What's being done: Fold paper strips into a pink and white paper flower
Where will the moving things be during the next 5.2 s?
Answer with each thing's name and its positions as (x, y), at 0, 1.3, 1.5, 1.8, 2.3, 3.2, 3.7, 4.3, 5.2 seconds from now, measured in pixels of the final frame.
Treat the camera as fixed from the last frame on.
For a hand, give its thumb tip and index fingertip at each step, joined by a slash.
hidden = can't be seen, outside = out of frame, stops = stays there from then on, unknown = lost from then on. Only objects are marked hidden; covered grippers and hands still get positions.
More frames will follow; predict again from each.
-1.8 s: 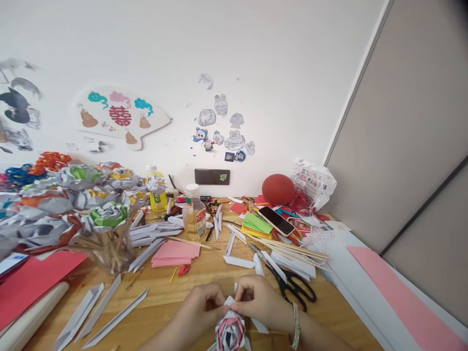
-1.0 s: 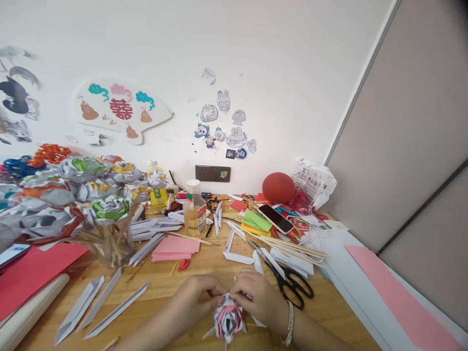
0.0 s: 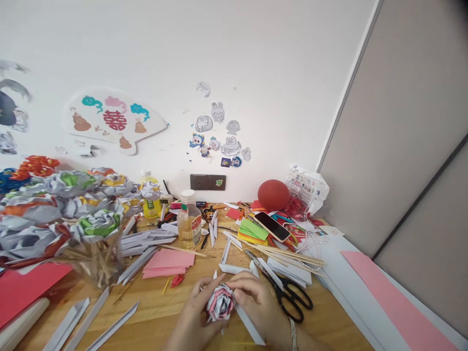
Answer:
pink and white paper flower: (220, 303) (232, 326) (232, 330) (225, 335) outside (227, 308) (222, 300) (228, 306) (221, 298)
left hand: (219, 319)/(228, 277) outside/(244, 294) (231, 317)/(243, 296) (232, 301)/(237, 300) (226, 336)/(218, 330) (224, 291)/(230, 312) (219, 289)/(225, 301) (226, 298)/(229, 313) (215, 287)/(223, 313)
right hand: (236, 289)/(226, 285) (233, 301)/(231, 302) (234, 302)/(233, 305) (233, 309)/(234, 312) (223, 337)/(229, 329) (236, 288)/(234, 285) (233, 302)/(220, 283) (241, 283)/(229, 281) (250, 286)/(233, 260)

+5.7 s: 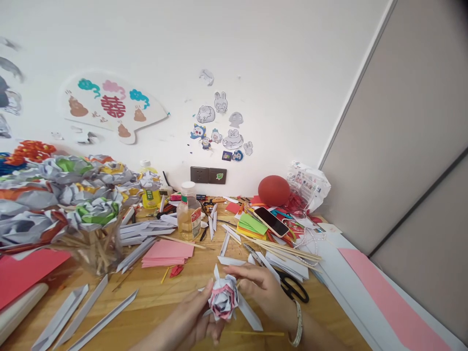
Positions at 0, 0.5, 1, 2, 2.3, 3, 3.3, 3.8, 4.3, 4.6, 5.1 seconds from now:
pink and white paper flower: (223, 297) (228, 300) (221, 318) (217, 313) (216, 309) (202, 268) (202, 273) (196, 272) (195, 279) (202, 263) (201, 265)
left hand: (216, 281)/(228, 310) (226, 292)/(229, 290) (219, 300)/(221, 308) (210, 293)/(208, 308) (206, 292)/(202, 304) (197, 252)/(207, 269) (201, 257)/(205, 275) (196, 254)/(202, 273) (197, 255)/(209, 274) (195, 257)/(207, 251) (205, 276)/(209, 251)
right hand: (239, 282)/(225, 271) (237, 282)/(231, 283) (226, 298)/(226, 299) (219, 292)/(223, 296) (219, 292)/(222, 291) (210, 258)/(208, 264) (209, 261)/(205, 269) (207, 261)/(192, 255) (208, 274)/(198, 259) (211, 267)/(208, 251) (209, 271)/(211, 259)

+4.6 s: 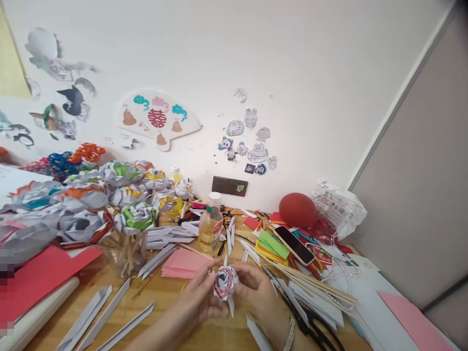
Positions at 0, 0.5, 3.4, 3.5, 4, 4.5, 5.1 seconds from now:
pink and white paper flower: (225, 282) (225, 284) (219, 289) (221, 289) (222, 287) (232, 301) (230, 319)
left hand: (220, 274)/(229, 268) (229, 298)/(231, 269) (225, 301)/(225, 273) (226, 300)/(226, 273) (226, 302)/(224, 265) (228, 296)/(232, 284) (233, 294)/(223, 302)
right hand: (236, 289)/(232, 269) (234, 293)/(235, 279) (230, 291)/(230, 287) (230, 290)/(231, 287) (239, 275)/(233, 271) (236, 278)/(234, 278) (226, 294)/(232, 293)

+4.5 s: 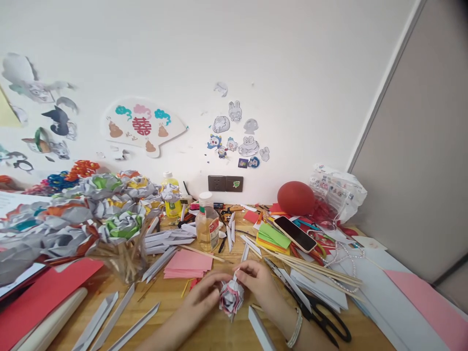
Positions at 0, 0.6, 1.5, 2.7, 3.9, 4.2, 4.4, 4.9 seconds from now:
pink and white paper flower: (231, 296) (229, 314) (224, 309) (218, 293) (214, 288) (223, 305) (229, 315) (230, 293)
left hand: (224, 293)/(231, 280) (230, 289)/(223, 298) (226, 284)/(226, 284) (221, 281)/(227, 272) (208, 276)/(215, 276) (223, 294)/(225, 293) (231, 300)/(228, 300) (224, 279)/(224, 278)
right hand: (233, 273)/(233, 274) (224, 291)/(231, 288) (229, 286)/(231, 288) (228, 280)/(217, 283) (234, 268)/(222, 279) (231, 275)/(223, 276) (227, 289)/(223, 289) (239, 271)/(239, 274)

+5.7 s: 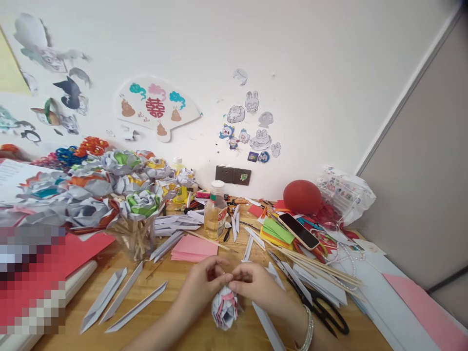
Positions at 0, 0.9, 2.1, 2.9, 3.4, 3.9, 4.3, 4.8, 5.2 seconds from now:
pink and white paper flower: (225, 307) (228, 302) (234, 309) (234, 308) (228, 282) (225, 285) (224, 287) (222, 280) (220, 274)
left hand: (234, 276)/(230, 269) (232, 279)/(229, 284) (236, 289)/(231, 294) (226, 290)/(226, 302) (230, 260)/(239, 278) (231, 263)/(230, 284) (233, 266)/(231, 287) (227, 261)/(227, 271) (219, 255)/(225, 264)
right hand: (226, 284)/(227, 285) (230, 286)/(227, 276) (237, 290)/(237, 286) (237, 287)/(237, 291) (241, 268)/(237, 270) (236, 269)/(231, 273) (235, 270)/(228, 276) (228, 287)/(221, 257) (233, 281)/(226, 252)

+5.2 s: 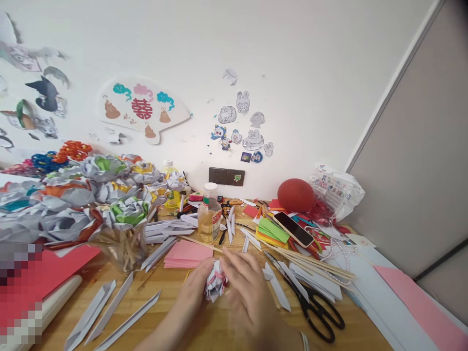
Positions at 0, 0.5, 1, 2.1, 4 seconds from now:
pink and white paper flower: (216, 281) (227, 285) (232, 296) (234, 316) (219, 280)
left hand: (214, 260)/(221, 269) (225, 272)/(230, 271) (232, 278)/(232, 284) (236, 292)/(225, 294) (220, 262)/(222, 273)
right hand: (229, 288)/(221, 257) (235, 268)/(232, 266) (231, 277)/(229, 278) (230, 299)/(232, 290) (230, 283)/(218, 261)

